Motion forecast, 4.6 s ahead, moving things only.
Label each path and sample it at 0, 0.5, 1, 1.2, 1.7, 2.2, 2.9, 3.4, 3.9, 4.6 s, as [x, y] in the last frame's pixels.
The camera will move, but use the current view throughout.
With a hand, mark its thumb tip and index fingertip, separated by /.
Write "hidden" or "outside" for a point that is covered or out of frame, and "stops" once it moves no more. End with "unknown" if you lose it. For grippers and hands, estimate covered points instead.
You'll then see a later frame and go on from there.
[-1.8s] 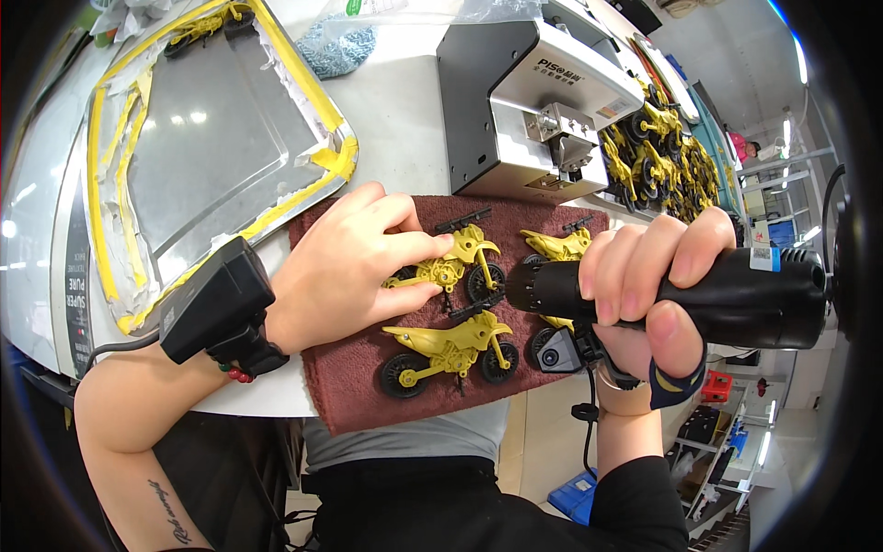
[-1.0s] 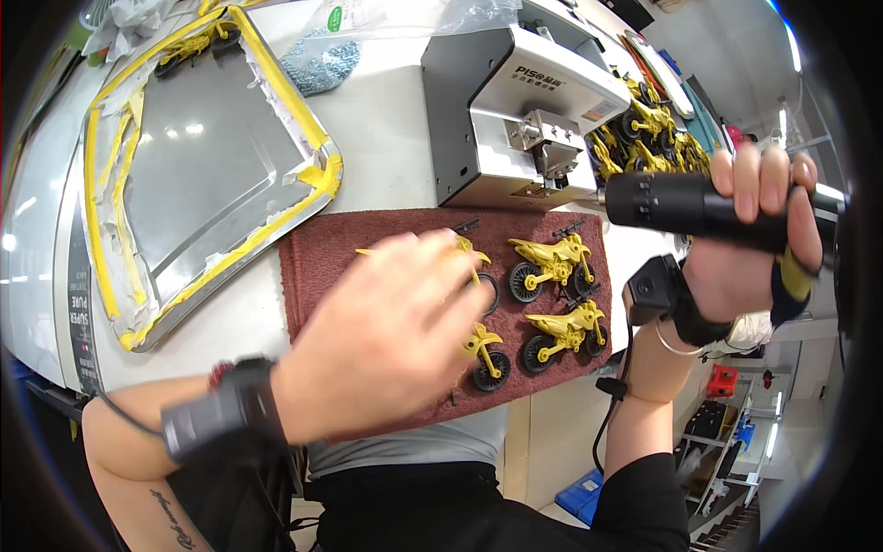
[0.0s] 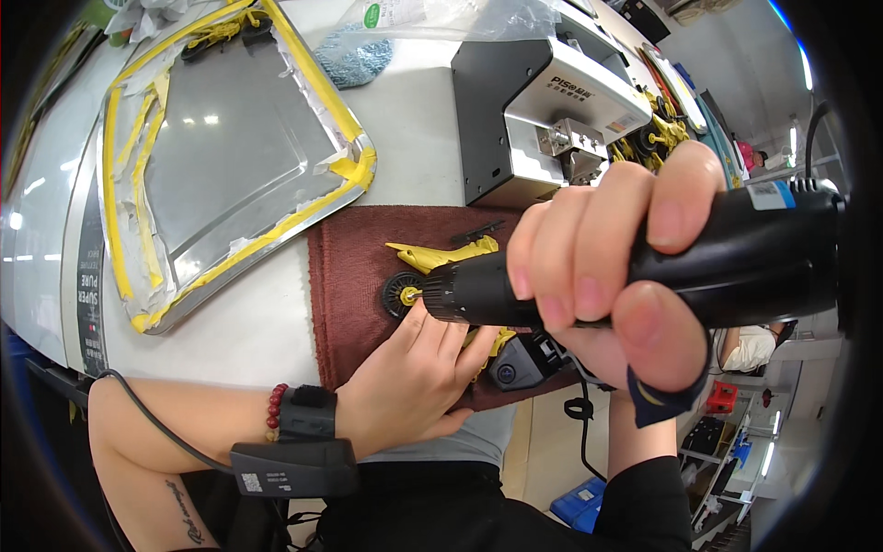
black electric screwdriver: [635, 273] [578, 289] [569, 306] [709, 275] [727, 168] [690, 218] [602, 161] [696, 193] [729, 172] [741, 268]
left hand: [460, 406]/[480, 322] [463, 406]/[483, 318] [464, 405]/[485, 322] [468, 406]/[495, 311] [464, 410]/[492, 314] [465, 411]/[492, 314] [465, 407]/[470, 329] [466, 408]/[495, 316] [459, 411]/[494, 314] [463, 407]/[489, 306]
right hand: [612, 303]/[658, 215] [523, 334]/[610, 236] [494, 368]/[588, 257] [774, 283]/[781, 215] [753, 138]/[753, 119] [725, 214]/[728, 163] [482, 166]/[542, 111] [750, 171]/[746, 124] [745, 135]/[738, 131] [735, 253]/[748, 230]

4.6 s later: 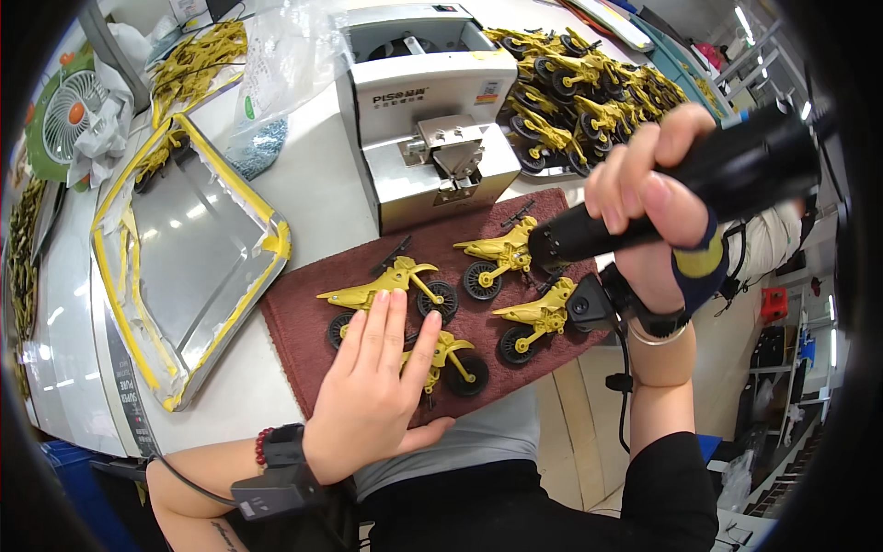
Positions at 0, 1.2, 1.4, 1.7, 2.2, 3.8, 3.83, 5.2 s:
black electric screwdriver: [673, 193] [679, 146] [608, 74] [581, 69] [677, 163] [586, 74] [588, 69] [671, 217]
left hand: [444, 417]/[432, 320] [502, 273]/[493, 252] [503, 275]/[482, 263] [506, 275]/[485, 266] [501, 274]/[500, 243] [499, 275]/[476, 266] [499, 275]/[476, 265] [499, 272]/[500, 237]
right hand: [650, 179]/[671, 139] [701, 119]/[697, 88] [605, 5]/outside [556, 11]/outside [662, 145]/[674, 120] [560, 21]/outside [569, 19]/outside [656, 210]/[678, 183]

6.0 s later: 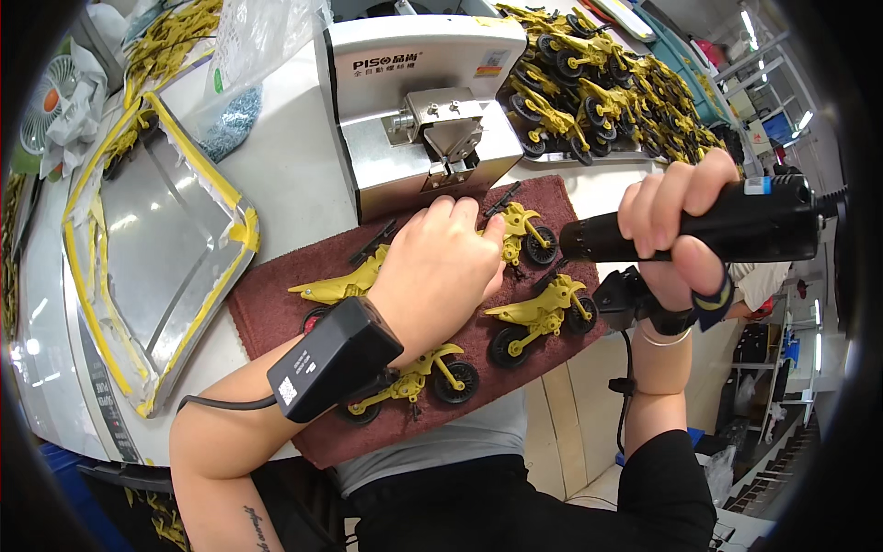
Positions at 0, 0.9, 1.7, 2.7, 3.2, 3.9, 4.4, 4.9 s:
black electric screwdriver: [690, 228] [637, 67] [631, 241] [611, 64] [606, 150] [608, 170] [597, 182] [617, 178]
right hand: [697, 247]/[712, 191] outside [603, 267]/[653, 193] [656, 9]/outside [606, 136]/[624, 73] [589, 167]/[615, 114] [573, 191]/[604, 129] [678, 182]/[670, 106]

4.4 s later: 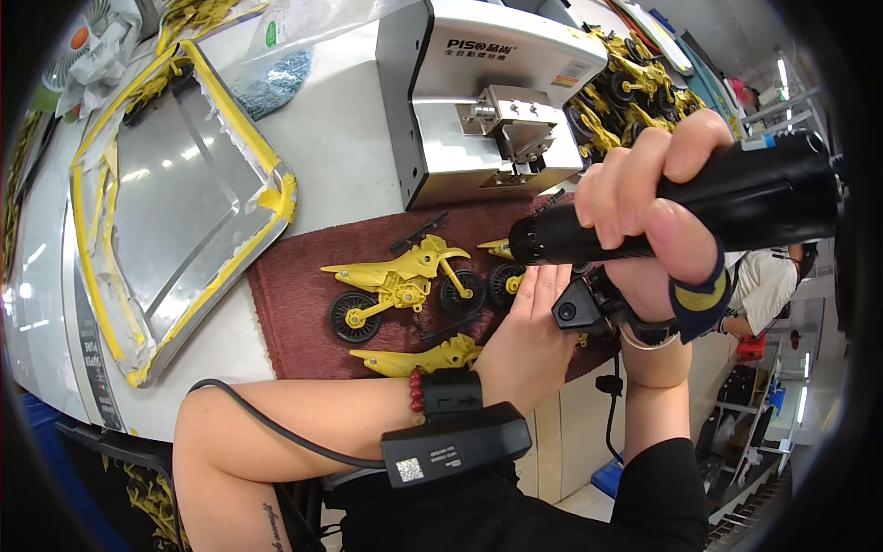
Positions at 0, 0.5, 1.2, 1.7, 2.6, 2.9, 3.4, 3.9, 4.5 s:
black electric screwdriver: [676, 211] [690, 210] [663, 245] [640, 268] [747, 113] [711, 93] [707, 163] [670, 176] [722, 179]
left hand: [569, 343]/[570, 278] [563, 337]/[568, 278] [562, 348]/[576, 286] [571, 346]/[587, 286] [560, 357]/[573, 280] stops
right hand: [659, 215]/[685, 163] [742, 225]/[741, 156] [643, 317]/[692, 221] [589, 332]/[657, 244] unknown

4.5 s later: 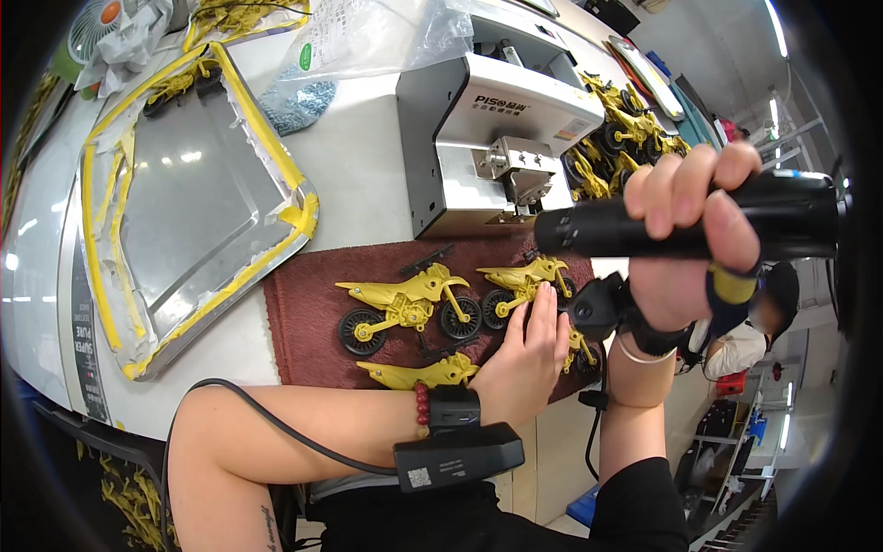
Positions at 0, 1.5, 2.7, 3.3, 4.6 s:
black electric screwdriver: [687, 224] [703, 394] [716, 250] [671, 157] [698, 343]
left hand: [549, 368]/[557, 314] [536, 378]/[527, 349] stops
right hand: [719, 212]/[719, 177] [721, 424]/[743, 387] [800, 258]/[793, 228] [727, 109]/[710, 91] [699, 364]/[719, 319]

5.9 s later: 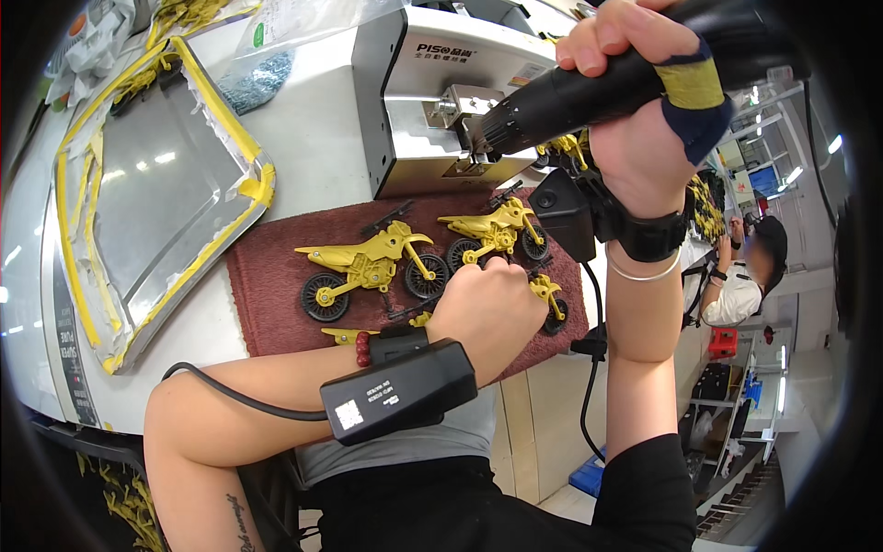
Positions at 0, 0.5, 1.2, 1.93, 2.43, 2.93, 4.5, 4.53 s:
black electric screwdriver: [642, 72] [712, 299] [681, 323] [721, 297] [665, 99] [649, 123] [646, 79] [642, 76]
left hand: [511, 334]/[496, 311] [508, 328]/[496, 308] [495, 321]/[493, 316] [525, 368]/[525, 305] [541, 338]/[556, 299] [544, 337]/[559, 298] [550, 341]/[569, 296] [552, 341]/[571, 297]
right hand: [655, 16]/outside [744, 322]/[759, 277] [693, 340]/[708, 306] [763, 323]/[773, 268] [721, 43]/[712, 17] [697, 74]/[680, 48] [724, 35]/[715, 40] [711, 29]/[700, 29]

